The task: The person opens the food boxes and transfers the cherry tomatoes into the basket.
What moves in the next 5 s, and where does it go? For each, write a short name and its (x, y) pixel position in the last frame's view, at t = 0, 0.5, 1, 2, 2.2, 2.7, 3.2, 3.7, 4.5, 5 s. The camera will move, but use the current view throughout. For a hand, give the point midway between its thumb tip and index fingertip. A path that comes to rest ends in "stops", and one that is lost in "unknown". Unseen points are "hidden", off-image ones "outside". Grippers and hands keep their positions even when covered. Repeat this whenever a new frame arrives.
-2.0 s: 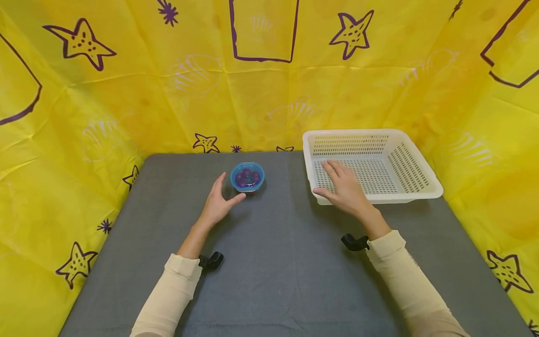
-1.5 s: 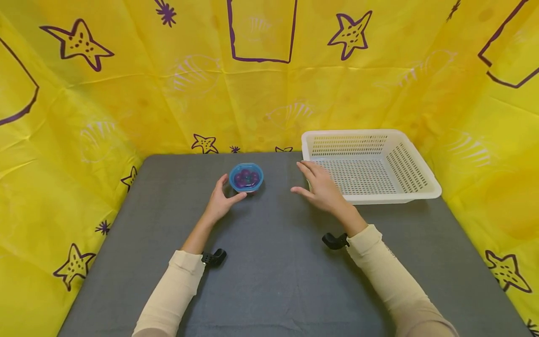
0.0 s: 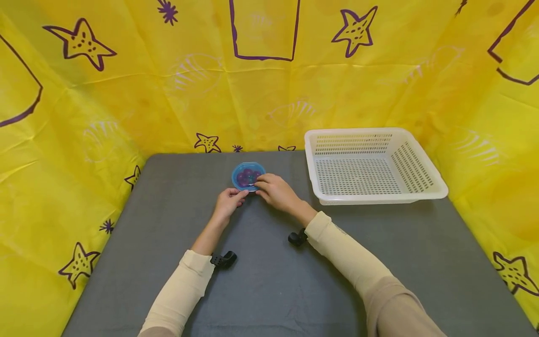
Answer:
right hand: (252, 189) (252, 188) (251, 188) (248, 186) (247, 186) (247, 187) (246, 184) (248, 186) (248, 181) (253, 168)

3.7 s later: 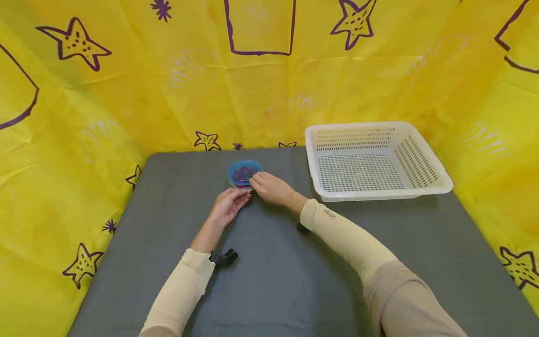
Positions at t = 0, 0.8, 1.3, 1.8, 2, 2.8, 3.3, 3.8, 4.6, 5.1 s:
blue plastic lid: (245, 173) (244, 171) (247, 166) (254, 165) (257, 169) (269, 195) (277, 224) (282, 237) stops
right hand: (248, 185) (248, 180) (253, 166) (260, 160) (263, 161) (275, 183) (280, 207) (284, 220) (286, 220) (279, 206)

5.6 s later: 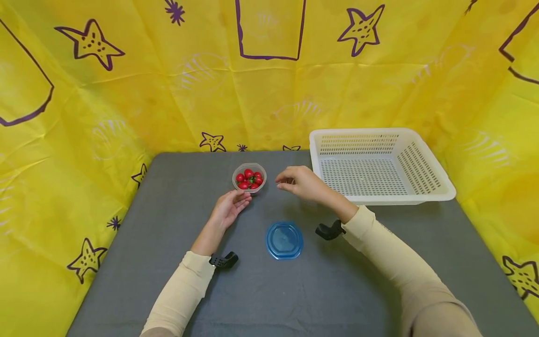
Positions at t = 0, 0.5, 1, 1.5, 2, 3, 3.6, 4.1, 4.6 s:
red cherry tomato: (248, 173) (248, 173) (248, 173) (248, 173) (246, 172) hidden (247, 170) (248, 167) (256, 155)
right hand: (273, 186) (255, 182) (246, 179) (245, 175) (243, 175) (242, 174) (242, 171) (242, 168) (251, 158)

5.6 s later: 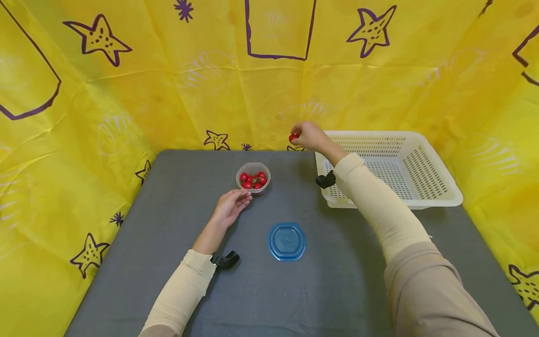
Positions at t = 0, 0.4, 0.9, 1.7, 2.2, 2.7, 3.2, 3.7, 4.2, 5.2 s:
red cherry tomato: (293, 138) (309, 132) (328, 137) (327, 158) stops
right hand: (289, 138) (307, 132) (326, 137) (324, 160) (325, 159) (330, 145) (310, 135) (282, 146) (256, 162) (237, 176)

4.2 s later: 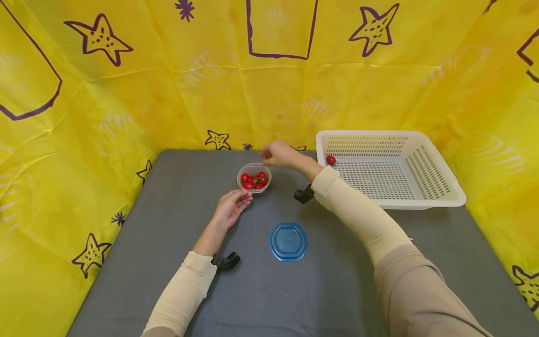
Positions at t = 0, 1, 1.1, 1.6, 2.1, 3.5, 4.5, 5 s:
red cherry tomato: (244, 177) (244, 177) (244, 177) (246, 175) (246, 174) (249, 170) (271, 157) (287, 146)
right hand: (258, 162) (238, 176) (238, 176) (238, 177) (238, 177) (243, 173) (266, 160) (282, 148)

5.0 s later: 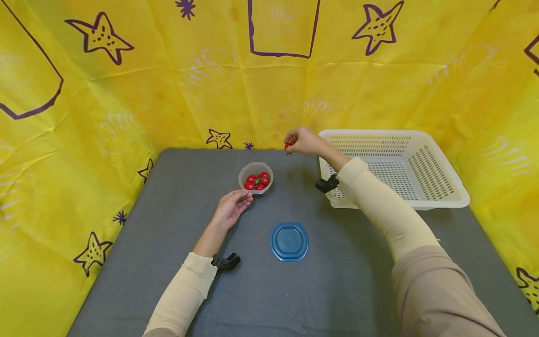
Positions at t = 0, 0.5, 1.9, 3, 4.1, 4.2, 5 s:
red cherry tomato: (288, 145) (309, 137) (341, 144) (340, 158) stops
right hand: (283, 148) (305, 138) (338, 148) (338, 158) (321, 139) (319, 139) (281, 147)

